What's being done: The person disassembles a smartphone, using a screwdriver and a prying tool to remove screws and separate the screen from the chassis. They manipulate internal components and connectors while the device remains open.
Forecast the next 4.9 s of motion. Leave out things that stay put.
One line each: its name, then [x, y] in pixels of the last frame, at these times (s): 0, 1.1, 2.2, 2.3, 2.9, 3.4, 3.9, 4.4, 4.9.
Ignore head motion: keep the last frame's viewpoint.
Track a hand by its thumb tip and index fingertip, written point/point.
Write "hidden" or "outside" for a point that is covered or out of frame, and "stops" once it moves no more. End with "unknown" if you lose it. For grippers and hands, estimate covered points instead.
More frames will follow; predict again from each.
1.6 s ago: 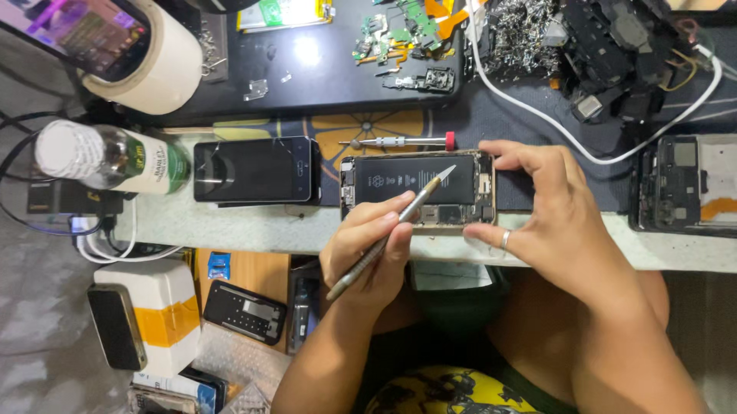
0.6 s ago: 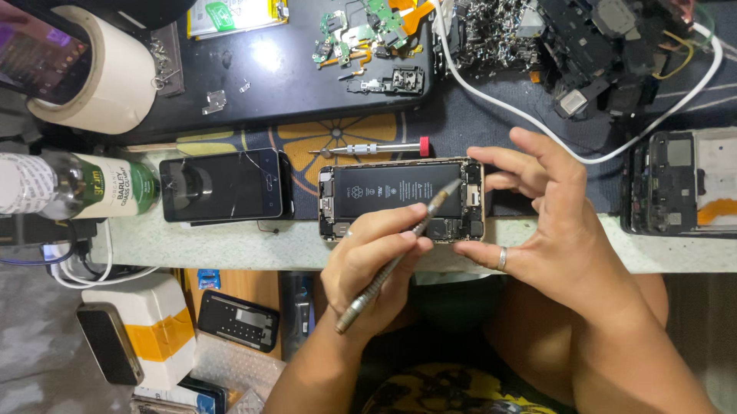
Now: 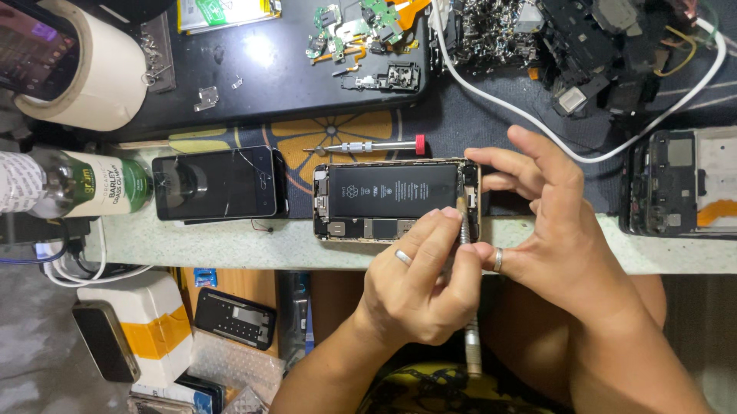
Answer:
metal craft knife prying tool: [468, 276] [487, 278] [356, 256] [355, 253] [369, 260] [390, 275] [393, 276] [405, 271] [413, 265]
left hand: [487, 245]/[468, 245] [489, 251]/[487, 248] [390, 246]/[365, 236] [386, 247]/[362, 237] [402, 252]/[380, 242] [422, 263]/[405, 258] [427, 264]/[407, 259] [429, 257]/[425, 250] [427, 252]/[435, 236]
right hand: [458, 248]/[519, 134] [467, 238]/[521, 136] [451, 252]/[511, 135] [451, 252]/[511, 136] [455, 255]/[488, 152] [454, 256]/[496, 155] [453, 257]/[497, 154] [454, 253]/[494, 160] [453, 254]/[492, 159]

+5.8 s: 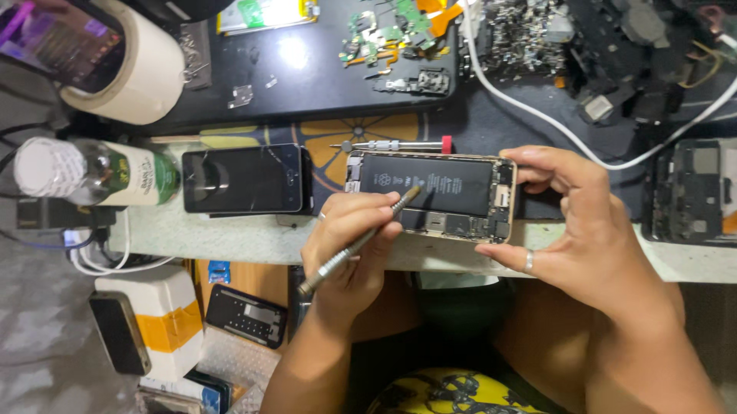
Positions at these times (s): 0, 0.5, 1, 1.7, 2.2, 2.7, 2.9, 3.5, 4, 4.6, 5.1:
metal craft knife prying tool: [367, 235] [336, 236] [346, 243] [346, 242] [348, 241] [301, 250] [269, 261] [373, 126] [386, 134] stops
silver screwdriver with red cap: [391, 145] [391, 145] [391, 145] [391, 145] [391, 145] [391, 145] [391, 145] [391, 145] [399, 149] [278, 163] [267, 207]
left hand: [399, 221]/[384, 211] [365, 227]/[354, 216] [381, 235]/[369, 224] [382, 237]/[370, 225] [383, 235]/[371, 225] [317, 258]/[320, 235] [294, 255]/[301, 228] [362, 141]/[366, 139] [374, 150]/[375, 147] [309, 174]/[299, 166] [296, 209]/[240, 197]
right hand: [481, 251]/[533, 154] [485, 248]/[531, 158] [483, 239]/[528, 156] [481, 240]/[522, 160] [481, 239]/[518, 164] [484, 238]/[501, 169] [481, 238]/[495, 169] [482, 243]/[497, 168] [483, 243]/[496, 172] [483, 241]/[496, 171] [487, 235]/[500, 169]

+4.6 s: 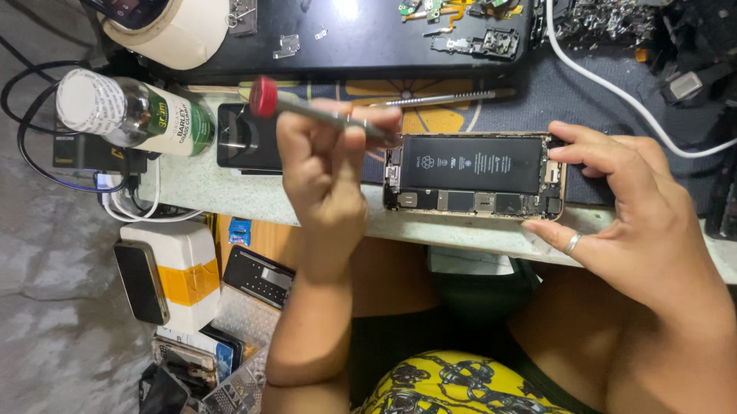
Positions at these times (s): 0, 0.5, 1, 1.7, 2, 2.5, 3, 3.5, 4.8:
metal craft knife prying tool: [438, 99] [438, 99] [438, 99] [438, 99] [438, 99] [438, 99] [438, 99] [438, 99] [431, 125]
silver screwdriver with red cap: [326, 117] [304, 167] [305, 162] [311, 164] [313, 165] [315, 167] [314, 167] [410, 169] [543, 202]
left hand: [359, 133]/[348, 123] [337, 172]/[278, 152] [335, 166]/[267, 141] [341, 167]/[275, 147] [347, 170]/[276, 146] [347, 171]/[277, 151] [344, 170]/[280, 151] [393, 181]/[393, 155] [406, 139]/[402, 127]
right hand: [532, 226]/[564, 150] [535, 220]/[567, 149] [543, 226]/[582, 148] [537, 223]/[572, 149] [537, 224]/[568, 153] [535, 229]/[598, 139] [535, 228]/[605, 134] [536, 236]/[564, 156] [579, 138]/[585, 134]

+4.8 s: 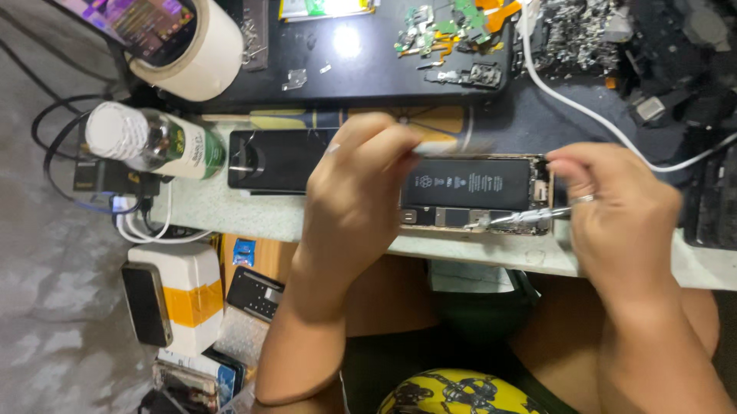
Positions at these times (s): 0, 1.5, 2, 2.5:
metal craft knife prying tool: [426, 147] [357, 269] [388, 279] [363, 263]
silver screwdriver with red cap: [530, 216] [497, 152] stops
left hand: [404, 159]/[400, 148] [384, 244]/[366, 244] [399, 262]/[387, 275] [384, 251]/[367, 252]
right hand: [559, 159]/[563, 155] [499, 246]/[517, 178] [504, 241]/[523, 168] [504, 242]/[521, 167]

